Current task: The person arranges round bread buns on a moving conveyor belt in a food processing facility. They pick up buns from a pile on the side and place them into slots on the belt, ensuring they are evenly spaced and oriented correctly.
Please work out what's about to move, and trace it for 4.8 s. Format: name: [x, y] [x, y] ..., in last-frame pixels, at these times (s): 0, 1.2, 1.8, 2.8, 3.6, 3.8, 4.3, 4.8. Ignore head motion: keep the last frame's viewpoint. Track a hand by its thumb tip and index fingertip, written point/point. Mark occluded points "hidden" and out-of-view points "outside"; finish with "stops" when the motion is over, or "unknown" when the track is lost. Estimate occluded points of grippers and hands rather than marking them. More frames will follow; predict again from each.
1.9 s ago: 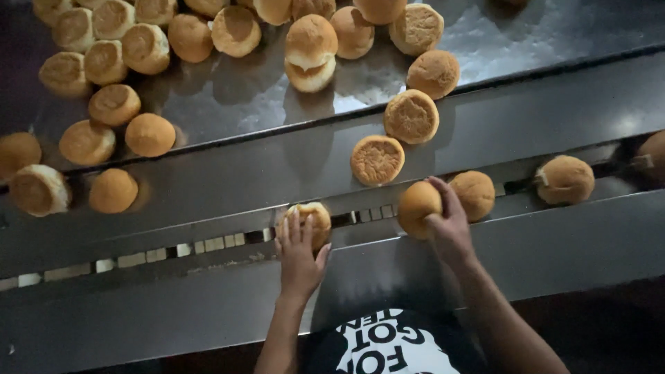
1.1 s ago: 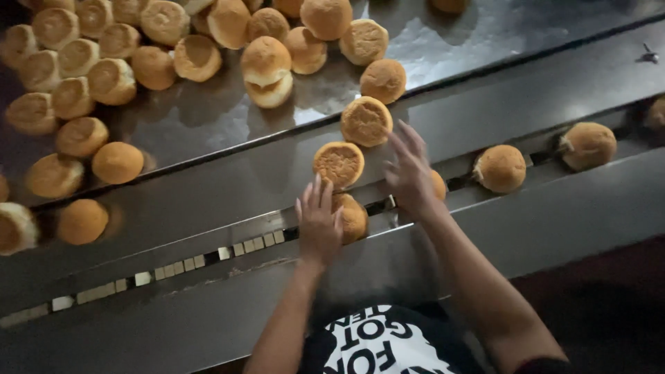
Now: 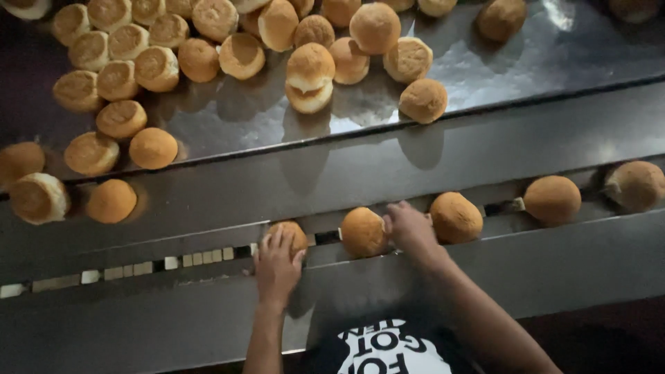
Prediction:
round bun: [286, 239] [399, 224] [399, 224] [399, 224] hidden hidden hidden hidden
round bun: [363, 232] [485, 211] [485, 211] hidden hidden hidden hidden hidden
round bun: [423, 101] [372, 151] [344, 234] [491, 219] [491, 219] [491, 219] hidden hidden
round bun: hidden [403, 185] [374, 269] [375, 243] stops
round bun: [310, 66] [287, 95] [248, 270] [282, 284] [255, 262] stops
round bun: [309, 96] [306, 110] [220, 263] [304, 299] [315, 248] [333, 239] [374, 234] [374, 234]
round bun: [153, 149] [153, 149] [153, 149] [153, 149] [153, 149] [157, 155] [207, 177] [263, 257]
round bun: [122, 118] [122, 118] [122, 118] [122, 118] [122, 118] [122, 118] [169, 142] [197, 247]
left hand: [303, 251]/[292, 232] [302, 124]/[273, 102] [234, 277]/[230, 256] [293, 300]/[280, 269] [220, 230]/[202, 222] [165, 165]/[120, 152] [192, 147]/[178, 144] [216, 241]/[202, 237]
right hand: [384, 218]/[387, 213] [383, 167]/[377, 168] [361, 233]/[367, 223] [326, 305]/[315, 258] [339, 258]/[328, 235] [352, 258]/[351, 230] [350, 245]/[349, 214] [292, 255]/[285, 237]

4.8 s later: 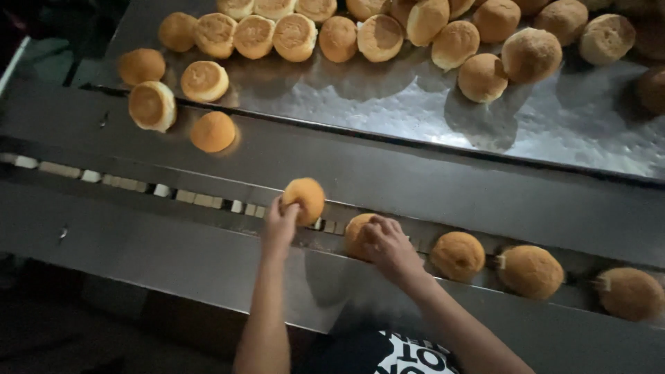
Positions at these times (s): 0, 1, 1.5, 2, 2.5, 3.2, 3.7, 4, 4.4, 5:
round bun: [364, 235] outside outside outside outside outside hidden hidden hidden hidden
round bun: [303, 201] [647, 328] [647, 328] [647, 328] [647, 328] [647, 328] [647, 328] [647, 328] [647, 328] hidden
round bun: [213, 132] [213, 132] [245, 171] [295, 233] [332, 229] [421, 269] stops
round bun: [205, 81] [224, 78] [353, 200] [386, 250] [409, 254] [511, 288] stops
round bun: [338, 38] [338, 38] [338, 38] [338, 38] [338, 38] [425, 223] [392, 248] [376, 237] outside outside
round bun: hidden hidden hidden [223, 40] [223, 40] [223, 40] [223, 40] [234, 95] [338, 115] [379, 105]
round bun: hidden hidden hidden [256, 56] [256, 56] [256, 56] [256, 56] [281, 93] [383, 131] [441, 141]
round bun: hidden hidden hidden [287, 82] [287, 82] [287, 82] [287, 82] [326, 101] [425, 161] [479, 177]
round bun: hidden hidden hidden [321, 101] [321, 101] [321, 101] [321, 101] [372, 98] [467, 182] [482, 180]
round bun: hidden hidden hidden [209, 75] [209, 75] [209, 75] [209, 75] [249, 135] [337, 161] [363, 128]
round bun: hidden hidden hidden [238, 96] [238, 96] [238, 96] [238, 96] [295, 137] [379, 182] [393, 149]
round bun: hidden hidden hidden [274, 120] [274, 120] [274, 120] [274, 120] [342, 140] [421, 204] [419, 209]
round bun: [215, 34] [215, 34] [215, 34] [215, 34] [215, 34] [215, 34] [215, 34] [235, 181] [303, 204] [321, 152]
round bun: [253, 36] [253, 36] [253, 36] [253, 36] [253, 36] [253, 36] [253, 36] [277, 177] [343, 206] [341, 164]
round bun: [294, 37] [294, 37] [294, 37] [294, 37] [294, 37] [294, 37] [237, 140] [319, 174] [382, 226] [461, 252]
left hand: [303, 204]/[286, 196] [240, 106]/[218, 89] [341, 222]/[344, 202] [302, 223]/[290, 206] [328, 236]/[330, 221] [405, 245]/[415, 211] [258, 159]/[230, 130] [326, 192]/[317, 167] [374, 239]/[383, 211] [297, 159]/[310, 150]
right hand: [364, 247]/[362, 227] [454, 301]/[463, 280] [389, 265]/[387, 232] [380, 240]/[394, 221] [396, 258]/[403, 230] [417, 245]/[452, 217] [392, 269]/[414, 224] [376, 254]/[395, 216] [420, 240]/[440, 210] [478, 183]/[466, 186]

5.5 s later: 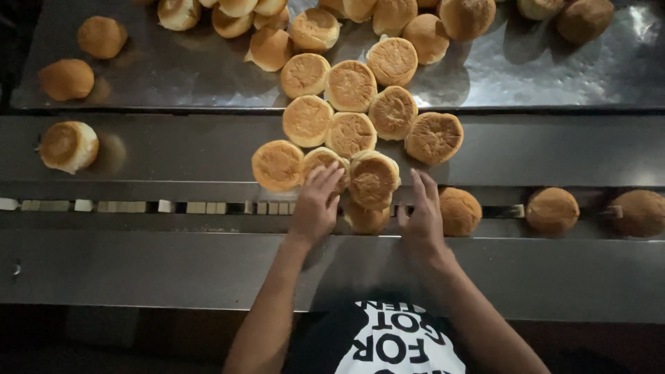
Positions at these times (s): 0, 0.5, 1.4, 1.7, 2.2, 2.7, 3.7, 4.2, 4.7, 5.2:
round bun: [306, 76] [306, 76] [306, 76] [306, 76] [306, 76] [306, 76] [306, 76] [381, 176] [402, 188] [513, 229]
round bun: [351, 85] [351, 85] [351, 85] [351, 85] [351, 85] [351, 85] [389, 147] [420, 199] [493, 211] [497, 214]
round bun: [393, 112] [393, 112] [393, 112] [393, 112] [393, 112] [394, 131] [603, 218] stops
round bun: [433, 138] [433, 138] [431, 134] [399, 176] [390, 210] [597, 224] stops
round bun: [351, 135] [351, 135] [351, 135] [351, 135] [351, 135] [351, 135] [340, 180] [302, 169] stops
round bun: [373, 179] [408, 164] [493, 206] [493, 206] [493, 206] [493, 206] [493, 206] [493, 206] hidden hidden
round bun: [322, 168] [307, 161] [286, 174] stops
left hand: [342, 198]/[347, 169] [306, 183]/[319, 150] [357, 173]/[355, 139] [344, 170]/[348, 143] [346, 170]/[331, 135] [292, 187]/[308, 156] [350, 200]/[352, 170] [311, 190]/[318, 165] [381, 200]/[380, 182] [373, 215]/[366, 205]
right hand: [394, 209]/[402, 177] [413, 174]/[411, 171] [417, 162]/[432, 127] [407, 176]/[403, 173] [399, 212]/[406, 198] [381, 142]/[383, 124] [368, 178]/[357, 144] [412, 176]/[418, 182] [464, 189]/[456, 195] [470, 198]/[485, 181]

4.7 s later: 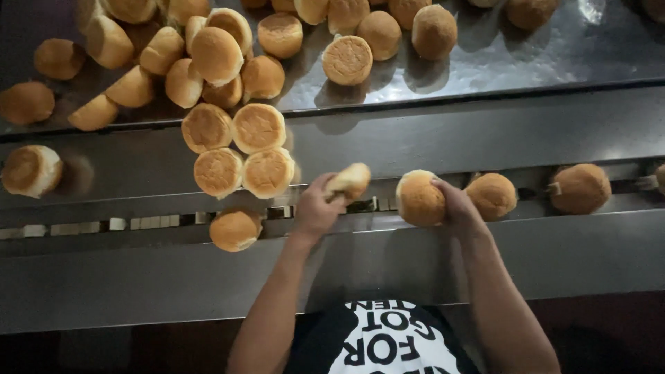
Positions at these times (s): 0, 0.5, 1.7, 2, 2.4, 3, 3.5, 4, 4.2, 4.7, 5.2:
round bun: [348, 183] [447, 213] [447, 213] [447, 213] [447, 213] [447, 213] hidden hidden hidden hidden hidden
round bun: [421, 197] [427, 199] [488, 223] [488, 223] [488, 223] hidden hidden hidden hidden hidden hidden
round bun: [259, 128] [259, 128] [259, 128] [269, 160] [283, 167] [321, 211] [419, 201] stops
round bun: [268, 171] [268, 171] [256, 176] [297, 180] [337, 188] [395, 202] [489, 194] stops
round bun: [208, 127] [208, 127] [208, 127] [208, 127] [208, 127] [208, 127] [230, 137] [333, 190] [335, 205] [373, 203] [494, 131]
round bun: [219, 171] [219, 171] [211, 169] [219, 163] [226, 163] [226, 163] [256, 171] [246, 205] [246, 210] [294, 208] [413, 138]
left hand: [346, 196]/[344, 179] [337, 212]/[330, 203] [245, 192]/[237, 159] [248, 174]/[238, 148] [300, 182]/[304, 162] [318, 218]/[312, 198] [260, 187]/[257, 171] [245, 217]/[248, 215] [240, 219]/[232, 207] [297, 205]/[290, 194] [381, 55]/[366, 18]
right hand: [423, 178]/[419, 185] [432, 187]/[445, 169] [272, 188]/[267, 162] [311, 166]/[312, 172] [357, 175]/[348, 183] [410, 186]/[424, 178] [338, 204]/[337, 176] [345, 197]/[344, 181] [353, 193]/[354, 194] [389, 197]/[390, 192] [424, 165]/[424, 155]

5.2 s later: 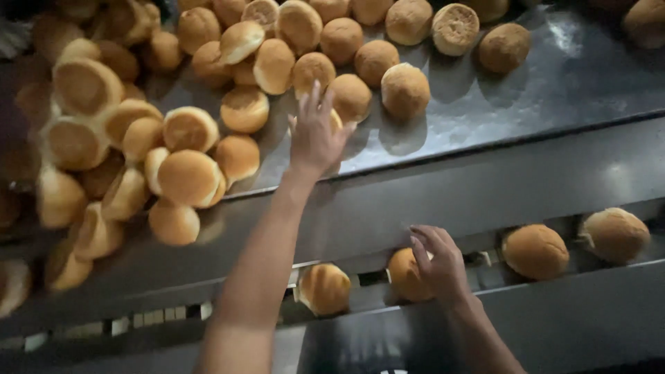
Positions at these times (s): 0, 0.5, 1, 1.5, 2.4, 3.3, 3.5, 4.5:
round bun: [317, 125] [296, 191] [230, 305] [242, 311] [265, 322] [337, 329] stops
round bun: [349, 98] [350, 163] [261, 252] [298, 279] [388, 289] [259, 352] [253, 336] outside
round bun: [313, 73] [319, 128] [228, 222] [222, 232] [222, 232] [222, 232] [221, 235] [251, 355]
round bun: [405, 90] [404, 86] [340, 156] [368, 294] [541, 310] [541, 310] [541, 310] hidden
left hand: [352, 128]/[331, 93] [348, 167]/[338, 142] [265, 258]/[245, 237] [308, 280]/[290, 252] [287, 325]/[265, 308] [243, 268]/[215, 240] [248, 259]/[225, 238] [185, 256]/[156, 241]
right hand: [412, 239]/[412, 227] [397, 98]/[411, 59] [355, 172]/[348, 161] [384, 304]/[379, 296] [407, 290]/[403, 280] [284, 286]/[296, 257] [291, 305]/[293, 272] [300, 293]/[307, 270]

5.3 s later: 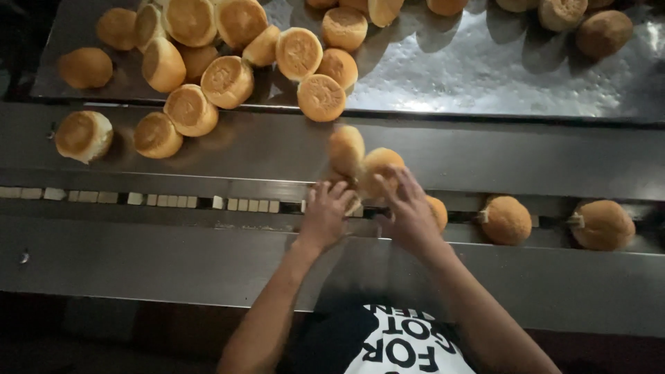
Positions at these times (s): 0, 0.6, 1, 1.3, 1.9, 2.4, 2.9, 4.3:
round bun: [332, 195] [305, 220] [407, 221] stops
round bun: [381, 171] [398, 193] [458, 215] [460, 220] [529, 206] [529, 206] [529, 206] hidden
round bun: [346, 151] [364, 168] [357, 173] [353, 165] [325, 209] [364, 213] stops
round bun: [298, 53] [298, 53] [298, 53] [298, 53] [298, 53] [302, 51] [342, 142] [280, 214]
round bun: [338, 69] [338, 69] [338, 69] [338, 69] [338, 69] [341, 69] [377, 162] [358, 212]
round bun: [321, 98] [321, 98] [321, 98] [321, 98] [321, 98] [322, 103] [331, 194] [448, 219]
left hand: [339, 215]/[351, 195] [342, 228]/[336, 185] [358, 199]/[363, 179] [354, 191]/[351, 178] [334, 208]/[324, 190] [349, 92]/[330, 55] [349, 194]/[362, 166] [257, 206]/[251, 200]
right hand: [383, 212]/[380, 176] [395, 211]/[390, 176] [438, 236]/[431, 202] [431, 245]/[425, 213] [431, 218]/[430, 196] [425, 240]/[422, 215] [389, 203]/[395, 163] [362, 238]/[358, 217]

